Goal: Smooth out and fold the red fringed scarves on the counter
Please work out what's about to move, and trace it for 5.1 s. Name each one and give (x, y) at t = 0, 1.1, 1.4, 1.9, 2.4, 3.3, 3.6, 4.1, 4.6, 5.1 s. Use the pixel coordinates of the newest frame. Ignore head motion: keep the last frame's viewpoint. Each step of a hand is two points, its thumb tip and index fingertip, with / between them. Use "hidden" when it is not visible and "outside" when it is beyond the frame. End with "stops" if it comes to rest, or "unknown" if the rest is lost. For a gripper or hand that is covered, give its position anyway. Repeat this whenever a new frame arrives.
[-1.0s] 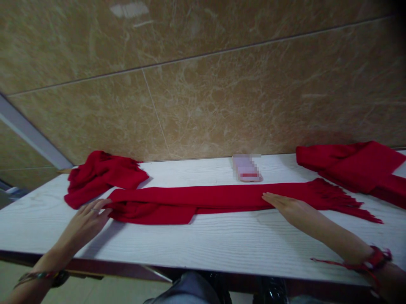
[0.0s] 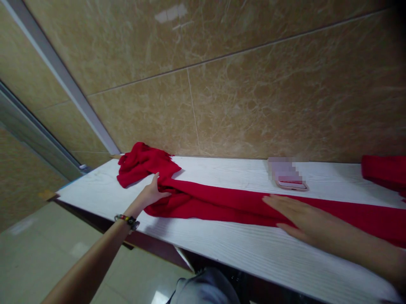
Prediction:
long red fringed scarf: (244, 207) (242, 205) (243, 205) (243, 205) (239, 206) (258, 204) (258, 208) (258, 210) (260, 208) (270, 207)
left hand: (169, 191)/(160, 175) (128, 183)/(129, 181) (119, 189)/(119, 179) (114, 186)/(118, 186) (151, 190)/(160, 180) (224, 199)/(234, 199) (225, 203)/(235, 205) (227, 212)/(233, 212) (231, 214)/(242, 212) (244, 213)/(253, 202)
right hand: (280, 220)/(266, 204) (229, 218)/(218, 207) (229, 219)/(219, 207) (229, 219)/(220, 207) (256, 209)/(246, 199) (323, 220)/(301, 211) (328, 224)/(307, 216) (336, 232)/(314, 225) (337, 236)/(315, 224) (334, 242)/(319, 211)

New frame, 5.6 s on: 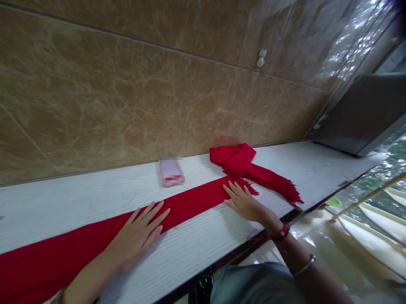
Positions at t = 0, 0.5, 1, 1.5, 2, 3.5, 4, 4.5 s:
long red fringed scarf: (155, 216) (153, 216) (150, 219) (145, 223) (134, 229) (131, 233) (133, 231) (128, 235)
left hand: (161, 227)/(170, 210) (156, 227)/(157, 205) (157, 228)/(156, 205) (148, 239)/(139, 211) (116, 241)/(109, 219) outside outside outside
right hand: (222, 201)/(221, 186) (188, 214)/(185, 196) (200, 197)/(199, 182) (201, 207)/(196, 193) (154, 227)/(152, 204) (107, 256)/(97, 251) (113, 257)/(101, 254) (122, 238)/(104, 237)

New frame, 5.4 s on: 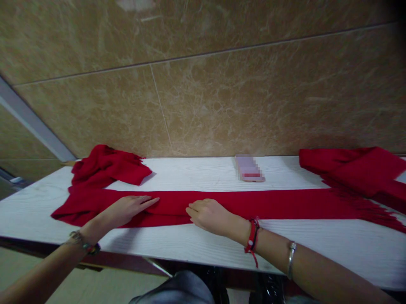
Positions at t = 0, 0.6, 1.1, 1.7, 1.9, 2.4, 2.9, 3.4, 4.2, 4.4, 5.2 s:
left hand: (136, 205)/(158, 199) (148, 205)/(162, 199) (134, 210)/(151, 203) (122, 216)/(136, 204) (107, 209)/(128, 201) (100, 214)/(121, 201) (125, 226)/(144, 208) (163, 219)/(172, 213) (158, 212)/(170, 207) (142, 206)/(161, 199) (134, 210)/(152, 204)
right hand: (193, 217)/(188, 214) (188, 217)/(184, 217) (192, 212)/(185, 211) (198, 215)/(191, 218) (197, 218)/(192, 221) (205, 217)/(199, 219) (207, 223)/(201, 221) (210, 216)/(199, 211) (212, 211)/(202, 210) (214, 209)/(200, 205) (219, 208)/(203, 205)

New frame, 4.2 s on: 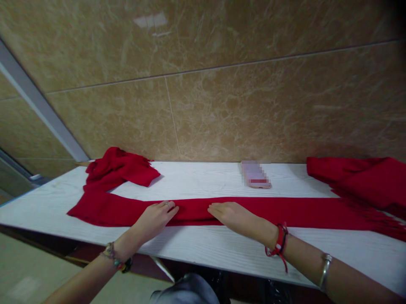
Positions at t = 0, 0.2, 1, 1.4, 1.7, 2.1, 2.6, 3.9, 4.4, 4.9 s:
long red fringed scarf: (218, 211) (219, 211) (219, 209) (219, 210) (220, 211) (219, 209) (221, 210) (231, 206) stops
left hand: (166, 213)/(177, 208) (151, 206)/(169, 200) (144, 209)/(160, 205) (133, 218)/(150, 210) (129, 219)/(147, 211) (126, 223)/(144, 214) (207, 213)/(211, 199) (222, 213)/(225, 212) (224, 212)/(225, 211) (227, 217)/(227, 204)
right hand: (219, 214)/(208, 213) (221, 212)/(208, 208) (226, 211)/(210, 207) (229, 216)/(211, 213) (230, 217)/(213, 214) (228, 221)/(213, 214) (237, 231)/(227, 209) (239, 219)/(236, 210) (243, 214)/(236, 208) (255, 229)/(247, 208)

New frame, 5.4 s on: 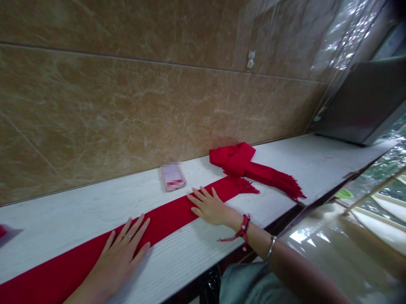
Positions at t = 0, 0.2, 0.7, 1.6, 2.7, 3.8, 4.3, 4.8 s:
long red fringed scarf: (155, 224) (155, 224) (156, 224) (159, 224) (189, 204) (165, 217) (164, 220) (163, 221)
left hand: (145, 245)/(147, 222) (154, 238)/(151, 217) (162, 237)/(158, 214) (159, 216)/(158, 214) (191, 195)/(193, 186) (120, 242)/(126, 222) (136, 250)/(148, 230) (104, 256)/(142, 234)
right hand: (193, 210)/(189, 196) (217, 192)/(215, 183) (203, 204)/(200, 191) (229, 188)/(224, 184) (241, 158)/(240, 154) (184, 211)/(174, 202) (173, 230)/(160, 223) (180, 225)/(162, 226)

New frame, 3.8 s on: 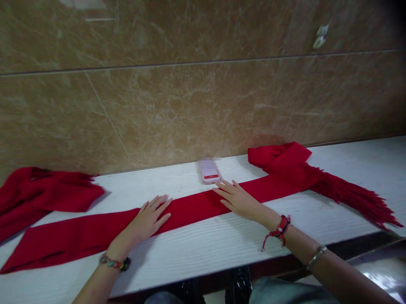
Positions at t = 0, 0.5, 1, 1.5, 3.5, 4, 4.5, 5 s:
left hand: (168, 215)/(172, 201) (180, 224)/(188, 211) (158, 221)/(184, 213) (151, 226)/(182, 216) unknown
right hand: (221, 202)/(211, 193) (210, 217)/(198, 208) (216, 214)/(200, 210) (220, 213)/(203, 210) (238, 195)/(231, 186) (274, 186)/(267, 178) (265, 183)/(260, 173) (201, 214)/(193, 203)

